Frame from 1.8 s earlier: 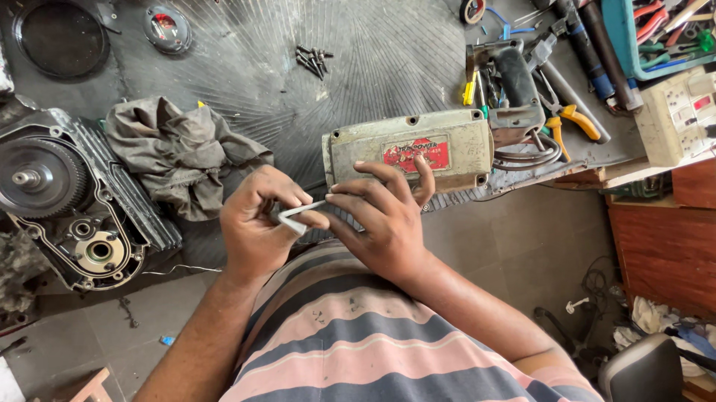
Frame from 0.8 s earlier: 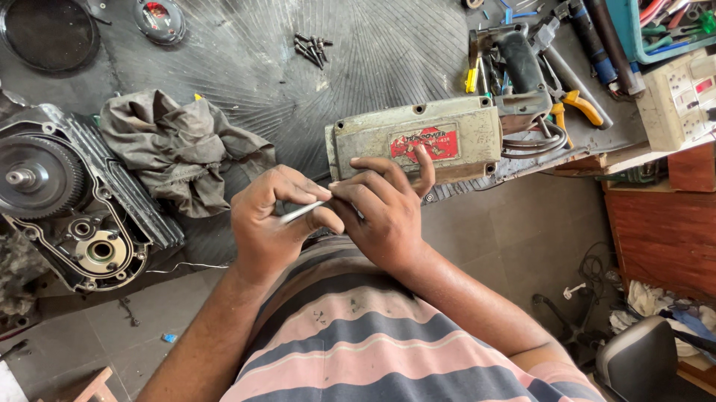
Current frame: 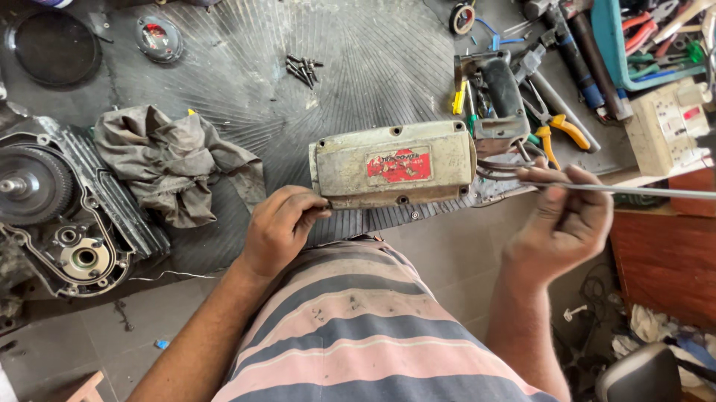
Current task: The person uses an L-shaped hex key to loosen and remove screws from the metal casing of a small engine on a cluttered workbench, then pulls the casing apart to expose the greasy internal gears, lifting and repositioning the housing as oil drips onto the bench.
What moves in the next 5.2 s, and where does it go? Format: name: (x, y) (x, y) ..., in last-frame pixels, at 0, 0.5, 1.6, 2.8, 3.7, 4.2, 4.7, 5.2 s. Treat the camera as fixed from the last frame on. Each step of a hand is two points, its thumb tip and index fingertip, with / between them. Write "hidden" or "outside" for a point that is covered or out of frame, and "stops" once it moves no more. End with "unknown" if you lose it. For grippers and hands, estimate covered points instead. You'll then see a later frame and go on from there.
L-shaped hex key: (615, 190) (560, 99) (529, 103) (529, 103) (529, 103) (529, 103) hidden hidden
dark casing screw: (328, 205) (268, 84) (278, 81) stops
grey metal gearbox cover with red label: (392, 165) (392, 165) (431, 161) (399, 168) (374, 160) (278, 150) (261, 198) (275, 230)
red motor housing with gears and handle: (474, 159) (474, 159) (480, 165) (472, 156) (472, 154) (405, 165) (397, 169) (397, 169)
left hand: (328, 210)/(319, 202) (298, 73)/(296, 55) (453, 195)/(459, 130) (400, 225)/(416, 104) (356, 221)/(360, 122) (261, 189)/(300, 152) (207, 238)/(277, 201) (207, 269)/(267, 231)
right hand: (557, 181)/(566, 173) (566, 129)/(570, 115) (449, 203)/(473, 112) (453, 202)/(480, 101) (457, 200)/(481, 96) (459, 200)/(484, 108) (430, 211)/(466, 168) (255, 266)/(264, 200)

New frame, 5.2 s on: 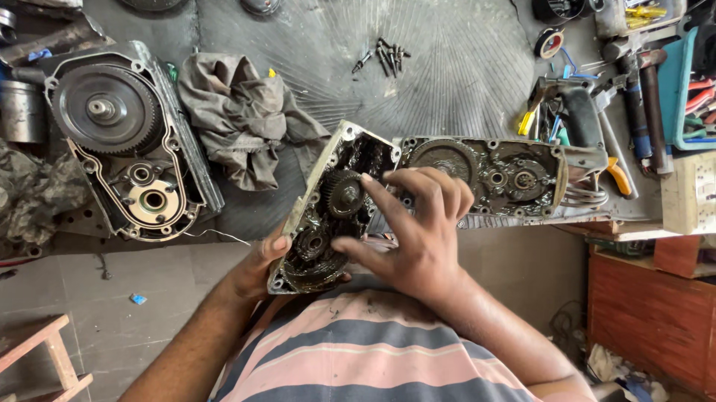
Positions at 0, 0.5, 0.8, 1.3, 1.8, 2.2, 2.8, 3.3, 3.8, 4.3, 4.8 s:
grey metal gearbox cover with red label: (333, 210) (321, 207) (315, 210) (314, 218) (320, 235) (329, 237) (324, 232) (315, 231) stops
left hand: (280, 237)/(329, 210) (266, 228)/(329, 227) (264, 227)/(324, 223) (261, 237)/(329, 234) (271, 260)/(341, 254) (275, 258)/(345, 259) (278, 247)/(347, 245) (265, 254)/(339, 252) (267, 263)/(335, 254) (267, 253)/(336, 257) (268, 254)/(337, 258)
right hand: (336, 245)/(366, 181) (307, 297)/(328, 206) (299, 301)/(323, 213) (311, 310)/(325, 223) (315, 289)/(343, 194) (323, 293)/(357, 202) (314, 319)/(334, 237) (327, 261)/(351, 209) (329, 251)/(338, 195) (320, 239)/(344, 196) (319, 242)/(342, 186)

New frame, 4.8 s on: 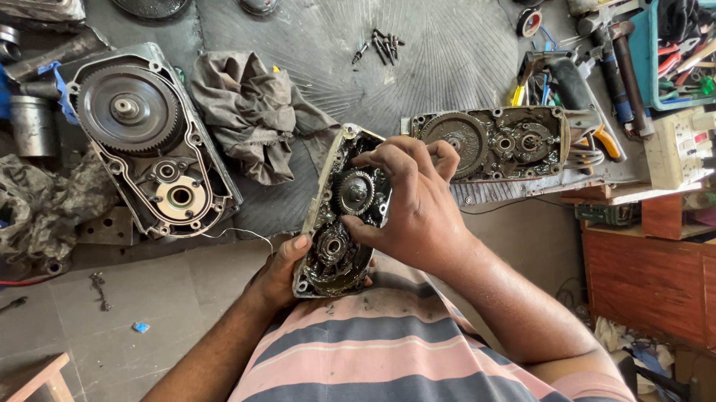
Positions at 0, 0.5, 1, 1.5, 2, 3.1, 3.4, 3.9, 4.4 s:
grey metal gearbox cover with red label: (341, 212) (341, 216) (346, 214) (293, 189) (311, 154) (324, 158) stops
red motor housing with gears and handle: (489, 143) (489, 143) (489, 143) (489, 143) (489, 143) (509, 138) (560, 150) (553, 146) (558, 149)
left hand: (301, 235)/(362, 238) (310, 253)/(364, 233) (309, 245)/(367, 235) (266, 198)/(302, 186) (287, 155)/(298, 157) (387, 166)/(382, 161) (438, 136)/(435, 135) (424, 128)/(424, 123) (423, 130)/(426, 126)
right hand: (350, 218)/(375, 153) (353, 223)/(374, 156) (354, 222)/(372, 156) (602, 181)/(704, 158) (581, 204)/(646, 174) (593, 150)/(600, 62) (659, 179)/(645, 84) (667, 161)/(631, 79) (642, 208)/(656, 130)

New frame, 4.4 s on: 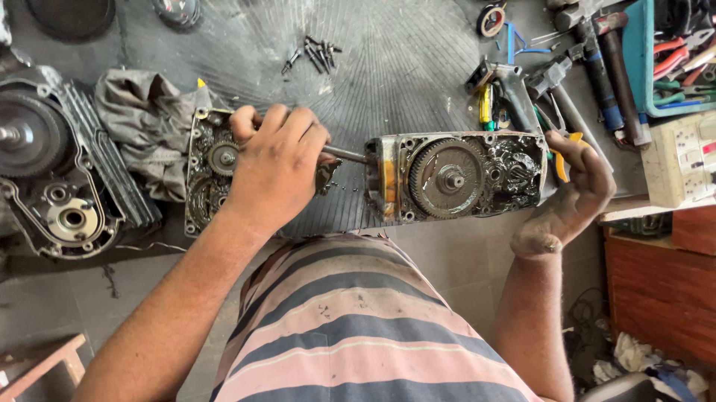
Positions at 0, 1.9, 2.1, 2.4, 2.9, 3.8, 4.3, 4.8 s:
red motor housing with gears and handle: (464, 175) (506, 107) (520, 108) (520, 109) (517, 115) stops
yellow tub with white lid: hidden outside outside outside (433, 23) (422, 33) stops
right hand: (558, 247)/(593, 152) (476, 180)/(596, 181) (492, 177)/(607, 192) (494, 179)/(595, 187) (499, 178)/(585, 187) (484, 215)/(587, 224) (452, 259)/(479, 249) (411, 264)/(417, 250)

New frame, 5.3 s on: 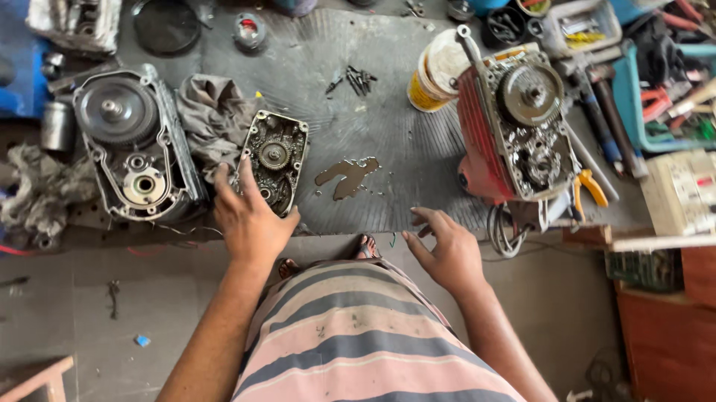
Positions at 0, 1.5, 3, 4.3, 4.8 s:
grey metal gearbox cover with red label: (272, 162) (375, 207) stops
grey rag: (215, 119) (476, 244) (602, 138) (593, 144) (593, 144)
left hand: (299, 204)/(240, 143) (495, 242)/(479, 205) (643, 239)/(635, 179) unknown
right hand: (406, 236)/(415, 213) (552, 324)/(592, 266) (608, 161)/(640, 136) unknown

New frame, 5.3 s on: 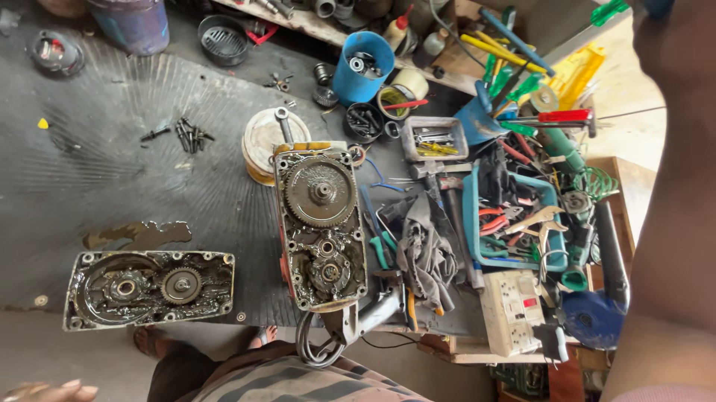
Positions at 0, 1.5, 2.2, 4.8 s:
long green-handled screwdriver: hidden outside (363, 143) hidden
blue-handled screwdriver: hidden outside outside (657, 154)
left hand: (83, 383)/(82, 365) outside (253, 160)/(321, 139) (193, 193)/(188, 174)

